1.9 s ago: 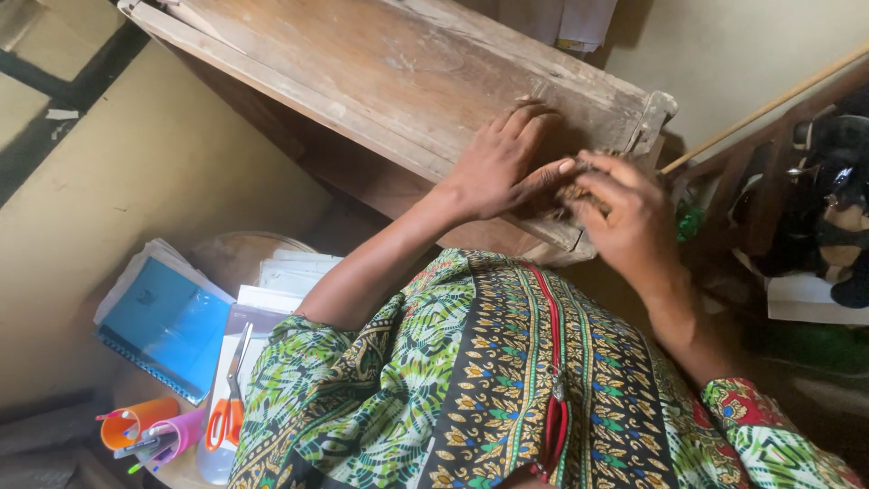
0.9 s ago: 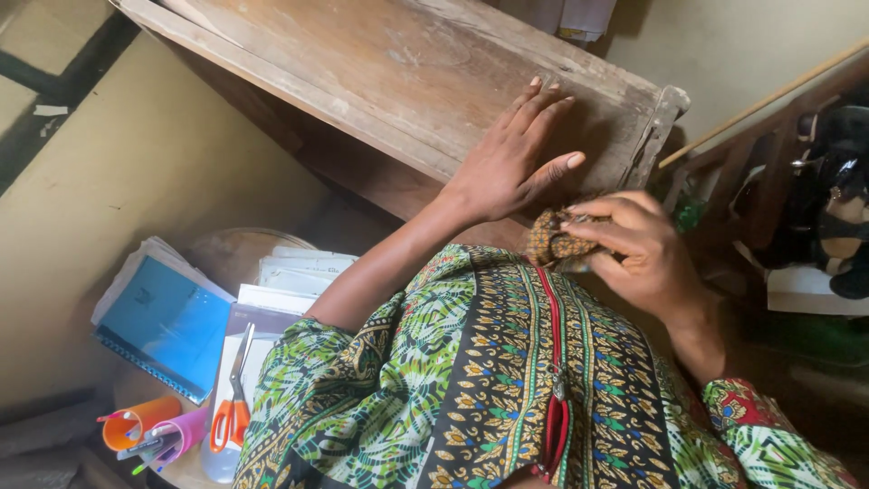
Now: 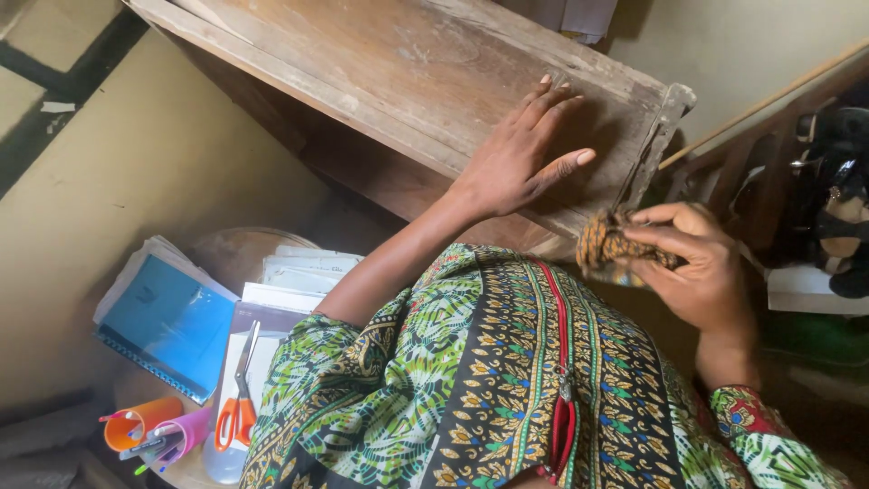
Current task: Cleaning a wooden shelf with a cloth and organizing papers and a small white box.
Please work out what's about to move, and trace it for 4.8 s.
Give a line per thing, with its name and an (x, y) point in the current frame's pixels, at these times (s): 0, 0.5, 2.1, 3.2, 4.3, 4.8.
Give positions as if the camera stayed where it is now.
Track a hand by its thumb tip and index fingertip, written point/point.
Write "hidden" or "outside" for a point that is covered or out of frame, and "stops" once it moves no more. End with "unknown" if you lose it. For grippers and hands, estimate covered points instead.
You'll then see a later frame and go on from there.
brown patterned cloth: (614, 244) hidden outside (562, 165) (584, 171) (615, 73)
left hand: (589, 159)/(575, 94) (578, 165)/(566, 90) outside (583, 240)/(602, 207) (550, 186)/(567, 150) (538, 178)/(551, 111)
right hand: (627, 254)/(635, 223) (558, 195)/(557, 175) (522, 263)/(555, 161) (544, 255)/(608, 148) (572, 221)/(577, 189) (611, 107)/(601, 91)

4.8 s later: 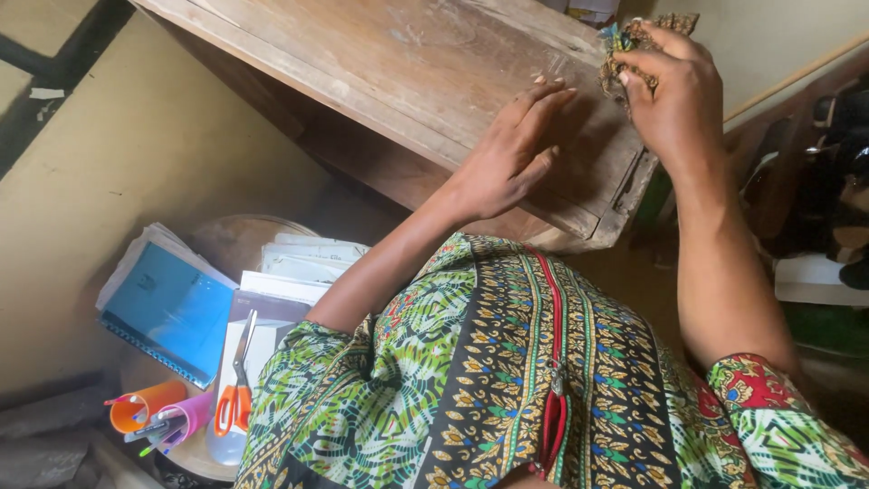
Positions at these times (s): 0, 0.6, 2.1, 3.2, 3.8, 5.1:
brown patterned cloth: (634, 52) (606, 206) hidden (648, 55) (601, 201) (550, 99)
left hand: (551, 157)/(567, 87) (570, 147)/(576, 92) (569, 135)/(552, 59) (567, 141)/(544, 69) (564, 153)/(544, 82) (555, 149)/(535, 80)
right hand: (628, 88)/(619, 71) (612, 224)/(610, 220) (553, 150)/(555, 146) (659, 90)/(641, 72) (625, 217)/(614, 215) (555, 135)/(560, 125)

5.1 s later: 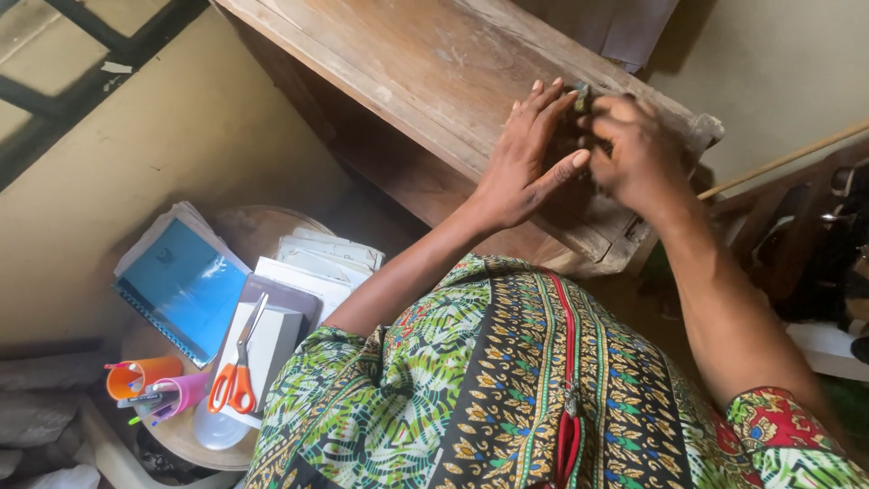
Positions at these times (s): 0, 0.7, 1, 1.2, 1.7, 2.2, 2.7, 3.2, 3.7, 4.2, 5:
brown patterned cloth: (580, 111) (566, 218) (487, 151) (473, 139) (429, 109) (308, 14) (466, 156) (447, 275) (387, 355) (302, 373) (176, 368)
left hand: (584, 158)/(569, 91) (555, 220)/(567, 175) (461, 169)/(460, 121) (460, 157)/(449, 115) (423, 120)/(411, 93) (299, 35)/(280, 14) (478, 172)/(470, 143) (488, 254)/(490, 228) (439, 324)/(441, 302) (364, 322)/(357, 300) (271, 335)/(236, 310)
right hand: (581, 147)/(587, 138) (589, 199)/(605, 161) (556, 223)/(585, 171) (556, 224)/(582, 175) (561, 223)/(584, 177) (564, 218)/(584, 175) (543, 204)/(563, 166) (447, 231)/(466, 179) (382, 296)/(401, 245) (423, 300)/(433, 271) (268, 326)/(231, 290)

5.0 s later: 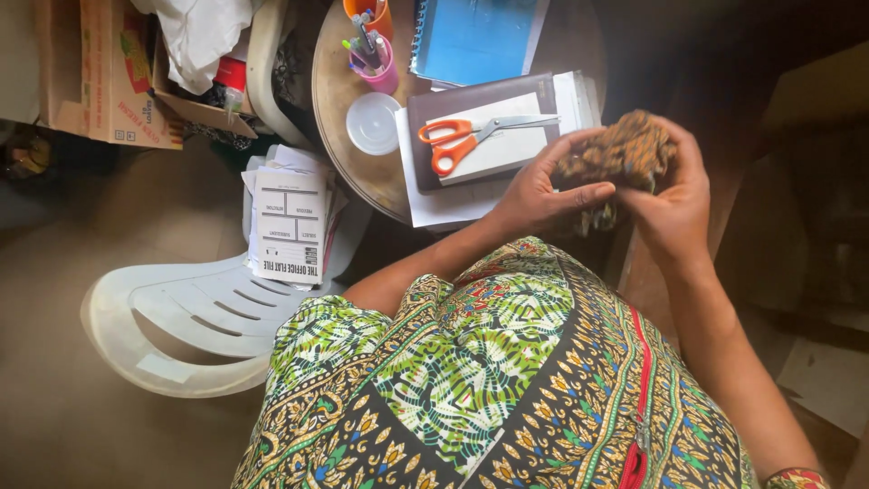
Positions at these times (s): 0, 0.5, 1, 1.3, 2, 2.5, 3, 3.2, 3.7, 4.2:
brown patterned cloth: (618, 159) (555, 63) (504, 7) (493, 8) outside stops
orange-handled scissors: (479, 134) (479, 134) (479, 134) (479, 134) (504, 89) (505, 73) (500, 54) (495, 52) (474, 48) (483, 45)
small white box: (492, 139) (492, 139) (492, 139) (492, 139) (492, 139) (507, 132) (513, 141) (511, 144) (508, 151) (508, 153)
left hand: (604, 194)/(603, 134) (535, 116)/(536, 60) (490, 23)/(482, 4) (494, 56)/(476, 27) (501, 148)/(496, 113) (495, 119)/(491, 102) (493, 94)/(484, 81) (488, 85)/(480, 75) (476, 68)/(467, 62) (482, 67)/(475, 51)
right hand: (609, 184)/(642, 122) (568, 87)/(581, 50) (537, 36)/(560, 6) (529, 90)/(538, 64) (535, 157)/(550, 109) (531, 164)/(568, 92) (523, 188)/(552, 104) (523, 198)/(534, 110) (540, 195)/(531, 120) (542, 194)/(532, 120)

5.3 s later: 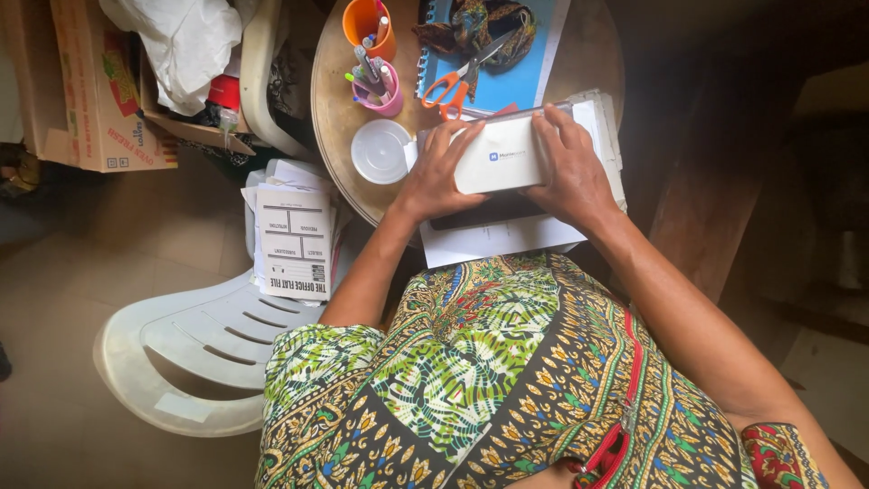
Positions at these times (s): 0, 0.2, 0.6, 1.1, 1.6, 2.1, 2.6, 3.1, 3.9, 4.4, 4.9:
small white box: (502, 155) (507, 133) (502, 62) (504, 42) (498, 47) (498, 47) (498, 47) (498, 47) (498, 47) (498, 47) hidden
bundle of dark books and papers: (500, 206) (500, 206) (500, 206) (500, 206) (500, 206) (520, 177) (529, 177) (543, 194) (647, 341) hidden hidden
left hand: (485, 199)/(479, 119) (484, 179)/(478, 102) (483, 115)/(460, 35) (484, 92)/(470, 17) (507, 105)/(490, 52) (522, 143)/(504, 110) (526, 152)/(528, 93) (526, 163)/(524, 108) (497, 227)/(492, 168) (471, 233)/(433, 149) (433, 185)/(425, 145)
right hand: (524, 193)/(537, 115) (525, 175)/(559, 94) (524, 168)/(575, 92) (529, 167)/(563, 107) (545, 176)/(573, 124) (557, 198)/(579, 157) (555, 202)/(577, 159) (580, 202)/(610, 161) (622, 229)/(630, 181) (575, 245)/(576, 196) (584, 249)/(598, 214)

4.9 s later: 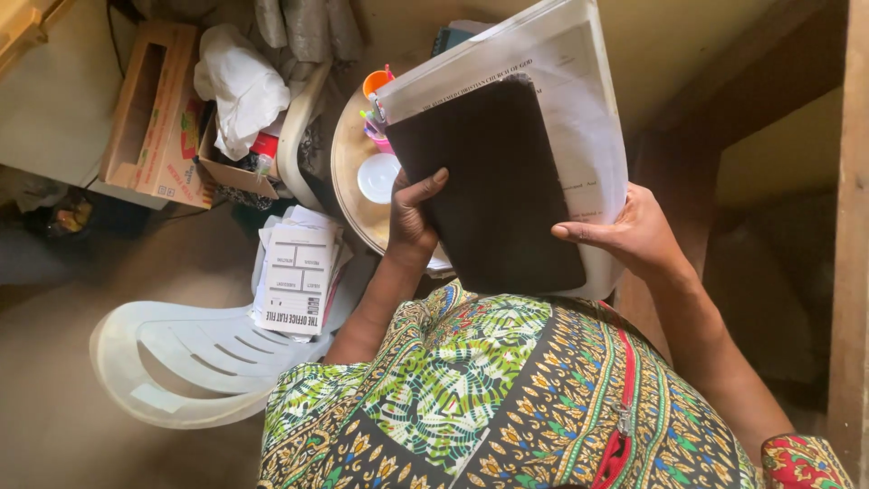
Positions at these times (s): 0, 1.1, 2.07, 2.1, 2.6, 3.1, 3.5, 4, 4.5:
bundle of dark books and papers: (502, 163) (519, 120) (477, 129) (477, 129) (483, 123) (478, 119) (503, 110) (507, 105) (556, 117)
left hand: (444, 175)/(441, 148) (452, 157)/(475, 131) (436, 152)/(464, 135) (434, 152)/(465, 138) (442, 140)/(476, 129) (454, 135)/(486, 131) (465, 133)/(495, 134) (457, 127)/(488, 122) (486, 118)/(522, 112)
right hand: (562, 232)/(573, 206) (599, 253)/(603, 172) (513, 260)/(498, 193) (516, 256)/(500, 194) (537, 212)/(546, 153) (507, 214)/(520, 157) (533, 188)/(539, 152) (535, 212)/(600, 121) (692, 213)/(637, 146)

